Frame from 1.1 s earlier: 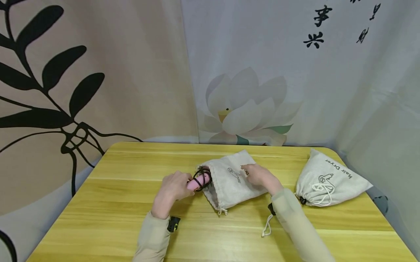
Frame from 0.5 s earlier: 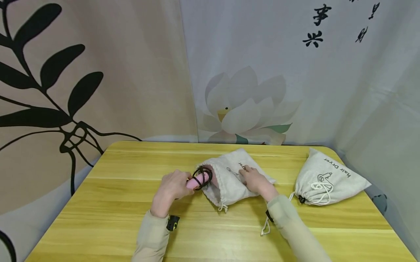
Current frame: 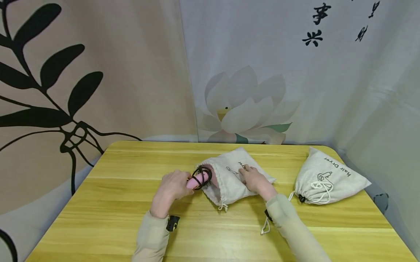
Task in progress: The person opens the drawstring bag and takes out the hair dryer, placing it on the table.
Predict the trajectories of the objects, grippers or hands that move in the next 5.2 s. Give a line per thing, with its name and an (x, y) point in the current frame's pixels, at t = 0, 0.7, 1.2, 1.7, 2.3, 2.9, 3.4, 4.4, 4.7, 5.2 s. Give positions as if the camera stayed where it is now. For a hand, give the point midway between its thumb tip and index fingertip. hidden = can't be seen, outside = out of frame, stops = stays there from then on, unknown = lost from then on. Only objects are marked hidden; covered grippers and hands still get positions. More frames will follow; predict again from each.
pink hair dryer with black cord: (202, 177) (202, 178) (202, 179) (201, 180) (197, 181) (197, 180) (196, 178) (194, 175) (190, 173) (185, 170)
left hand: (188, 189) (186, 191) (186, 195) (185, 197) (179, 199) (180, 198) (177, 196) (171, 194) (168, 193) (162, 190)

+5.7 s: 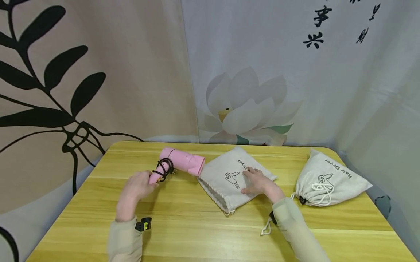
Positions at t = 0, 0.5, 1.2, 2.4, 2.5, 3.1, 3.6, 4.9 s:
pink hair dryer with black cord: (169, 164) (147, 160) (138, 163) stops
beige drawstring hair dryer bag: (234, 178) (221, 186) hidden (216, 189) (216, 189) (212, 188) (205, 184) (192, 180)
beige drawstring hair dryer bag: (327, 180) (327, 180) (327, 180) (327, 180) (327, 180) (327, 180) (327, 180) (284, 172)
left hand: (151, 182) (134, 180) (123, 181) (209, 187) (213, 192) (210, 196) (205, 192) (191, 188)
right hand: (239, 181) (228, 184) unknown

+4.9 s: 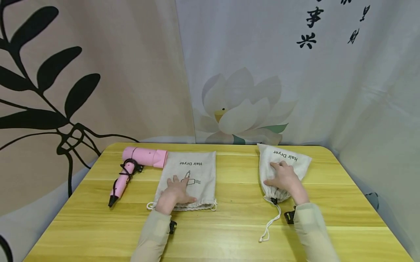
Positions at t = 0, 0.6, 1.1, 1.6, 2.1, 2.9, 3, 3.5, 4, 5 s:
beige drawstring hair dryer bag: (280, 171) (259, 171) (250, 171) (248, 171) (248, 171) (248, 171) stops
left hand: (188, 188) (188, 187) (188, 188) (217, 186) (237, 185) (240, 191) (240, 191) (240, 189) (240, 185) (238, 182)
right hand: (264, 172) (243, 173) (235, 174) (241, 176) (246, 189) (245, 192) (245, 192) (248, 190) (248, 186) (250, 184)

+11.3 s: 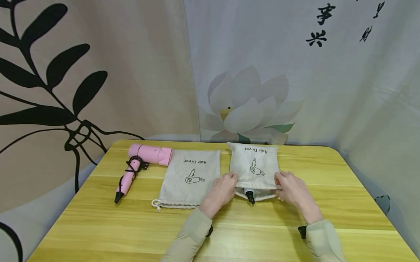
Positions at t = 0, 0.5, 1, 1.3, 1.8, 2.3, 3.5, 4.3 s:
beige drawstring hair dryer bag: (255, 170) (255, 170) (255, 170) (255, 170) (256, 169) (256, 169) (256, 172) (259, 179)
white hair dryer with black cord: (249, 194) (249, 194) (249, 194) (249, 194) (249, 194) (248, 184) (252, 186) (271, 193)
left hand: (230, 184) (228, 183) (230, 183) (231, 183) (235, 177) (237, 174) (236, 183) (227, 165)
right hand: (275, 188) (279, 190) (279, 191) (273, 191) (254, 193) (244, 186) (246, 188) (266, 195)

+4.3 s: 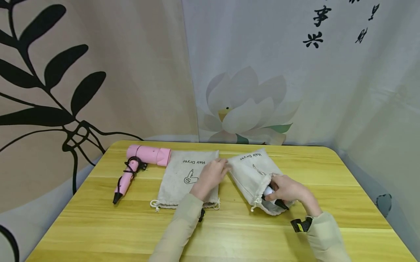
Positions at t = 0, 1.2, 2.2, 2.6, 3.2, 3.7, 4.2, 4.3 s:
white hair dryer with black cord: (269, 192) (288, 196) (288, 194) (288, 194) (284, 192) (284, 191) (287, 193) (288, 193)
left hand: (225, 165) (218, 174) (212, 175) (217, 173) (230, 177) (231, 179) (233, 182) (233, 183)
right hand: (264, 195) (280, 199) (282, 195) (278, 194) (276, 193) (277, 191) (282, 193) (283, 195)

